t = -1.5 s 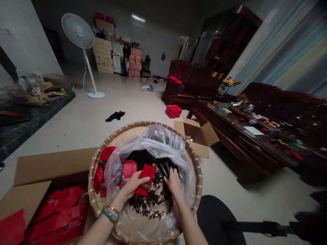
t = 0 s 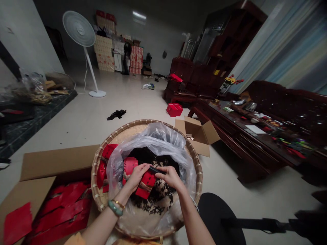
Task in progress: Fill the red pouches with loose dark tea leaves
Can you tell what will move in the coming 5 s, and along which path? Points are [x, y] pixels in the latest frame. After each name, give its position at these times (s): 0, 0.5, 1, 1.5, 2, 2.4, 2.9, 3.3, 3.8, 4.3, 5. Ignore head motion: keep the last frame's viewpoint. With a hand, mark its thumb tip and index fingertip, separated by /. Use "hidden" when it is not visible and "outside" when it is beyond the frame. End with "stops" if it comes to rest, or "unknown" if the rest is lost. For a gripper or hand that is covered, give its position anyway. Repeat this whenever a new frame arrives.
red tea pouch: [146, 185] [145, 186] [145, 186] [144, 181] [148, 177] [148, 180] [145, 179] [147, 180] [150, 185] [104, 171] hidden
black corded heat sealer: [158, 171] [156, 172] [154, 171] [156, 171] [159, 168] [157, 168] [163, 166] [171, 181] stops
left hand: [150, 165]/[152, 166] [150, 167]/[151, 167] [150, 166]/[151, 167] [148, 164]/[150, 164] [153, 177]/[152, 174] [154, 179]/[153, 176] [153, 170]/[151, 169] [151, 166]/[150, 170] [148, 168]/[151, 172] [133, 170]/[134, 166] [135, 169]/[138, 168]
right hand: [156, 175]/[153, 171] [151, 171]/[152, 174] [150, 170]/[151, 174] [153, 170]/[156, 174] [163, 163]/[161, 173] [156, 166]/[159, 171] [163, 165]/[164, 168] [158, 169]/[158, 168] [159, 170]/[157, 175] [148, 162]/[146, 156] [145, 173]/[143, 163]

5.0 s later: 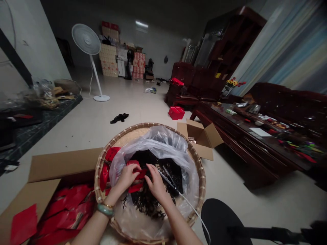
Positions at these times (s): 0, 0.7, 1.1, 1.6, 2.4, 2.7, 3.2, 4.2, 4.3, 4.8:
red tea pouch: [137, 176] [148, 178] [150, 180] [151, 175] [149, 181] [151, 179] [142, 169] stops
handful of dark tea leaves: hidden hidden hidden hidden hidden hidden hidden [147, 172] [148, 171] [159, 171]
left hand: [138, 172]/[141, 172] [149, 171]/[151, 172] [151, 174]/[153, 175] [149, 173]/[151, 170] [143, 167]/[147, 170] [150, 184]/[152, 170] [144, 174]/[142, 163] [142, 172]/[136, 161] stops
right hand: [147, 176]/[146, 166] [155, 177]/[154, 166] [157, 175]/[156, 172] [159, 174]/[158, 175] [158, 176]/[148, 177] [156, 174]/[148, 177] [161, 175]/[157, 176] [147, 178]/[146, 167] [148, 176]/[147, 168] [163, 165]/[158, 165]

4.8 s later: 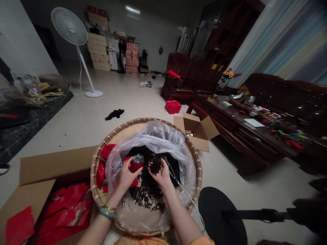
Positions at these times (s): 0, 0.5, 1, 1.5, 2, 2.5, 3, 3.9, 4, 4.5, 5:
red tea pouch: [136, 165] [138, 167] [140, 168] [149, 168] [147, 167] [146, 166] [145, 167] [145, 170] stops
handful of dark tea leaves: [156, 165] [158, 166] [161, 164] [161, 158] [155, 162] [150, 160] hidden hidden hidden hidden hidden
left hand: [141, 167]/[134, 157] [142, 169]/[137, 159] [144, 171]/[140, 161] [152, 172]/[150, 160] [151, 171]/[148, 159] [151, 169]/[146, 158] [147, 170]/[145, 158] [148, 171]/[145, 161] [148, 171]/[145, 161] [144, 172]/[145, 161] [148, 172]/[145, 159]
right hand: [160, 159]/[155, 160] [163, 158]/[160, 159] [165, 157]/[163, 156] [172, 150]/[163, 150] [166, 153]/[155, 153] [172, 153]/[160, 154] [150, 172]/[151, 165] [151, 166]/[148, 164] [152, 166]/[149, 164] [145, 175]/[145, 169] [147, 172]/[148, 168]

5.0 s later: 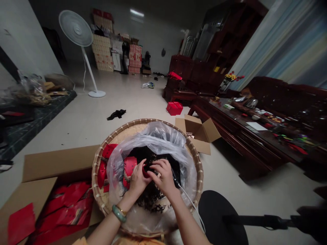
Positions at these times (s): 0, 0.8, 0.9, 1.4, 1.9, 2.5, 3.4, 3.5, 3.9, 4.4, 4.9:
red tea pouch: [146, 171] [148, 175] [148, 174] [149, 175] [149, 174] [149, 175] [149, 176] [149, 177] [150, 179] [151, 176] [152, 183]
left hand: [148, 173]/[146, 159] [154, 179]/[152, 174] [154, 179]/[151, 174] [155, 181]/[152, 176] [155, 179]/[153, 173] [155, 180]/[153, 173] [156, 182]/[153, 175] [156, 183]/[153, 176] [157, 185]/[153, 180] [158, 183]/[155, 176] [153, 171]/[153, 172]
right hand: [148, 172]/[149, 168] [154, 178]/[154, 176] [153, 179]/[152, 176] [149, 181]/[152, 176] [156, 171]/[155, 171] [159, 169]/[156, 171] [157, 173]/[153, 172] [159, 174]/[154, 174] [160, 178]/[153, 180] [157, 173]/[155, 165] [156, 171]/[156, 172]

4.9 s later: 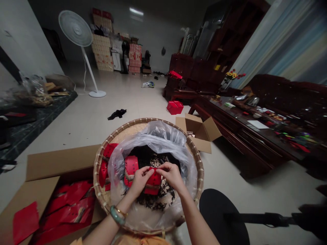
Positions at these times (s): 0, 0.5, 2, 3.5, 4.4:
red tea pouch: [153, 182] [152, 182] [151, 190] [150, 193] [149, 184]
black corded heat sealer: hidden hidden hidden [158, 176] [158, 168]
left hand: [154, 170]/[154, 171] [156, 174]/[154, 172] [159, 183]/[155, 183] [158, 183]/[157, 180] [153, 162]/[154, 166]
right hand: [157, 170]/[156, 171] [158, 171]/[157, 172] [156, 177]/[156, 178] [160, 181]/[157, 173] [158, 171]/[155, 166]

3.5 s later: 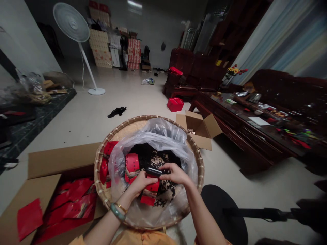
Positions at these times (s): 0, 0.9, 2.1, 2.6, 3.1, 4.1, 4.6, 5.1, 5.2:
red tea pouch: [151, 191] [149, 181] [148, 174] [149, 175] [149, 174] [144, 172] [146, 173] [146, 177] [146, 177]
black corded heat sealer: [158, 173] [159, 165] [159, 159] [159, 160] [159, 159] [163, 159] hidden hidden hidden
left hand: [159, 180]/[157, 177] [153, 160]/[154, 163] [153, 160]/[156, 164] [155, 160]/[157, 161] [154, 157]/[154, 159] [150, 161]/[150, 158] [151, 160]/[150, 161] stops
right hand: [160, 178]/[157, 171] [159, 168]/[156, 164] [159, 162]/[157, 159] [159, 164]/[157, 160] [159, 164]/[156, 160] [161, 163]/[160, 158] [156, 163]/[156, 162] [154, 163]/[152, 167] [153, 164]/[152, 166]

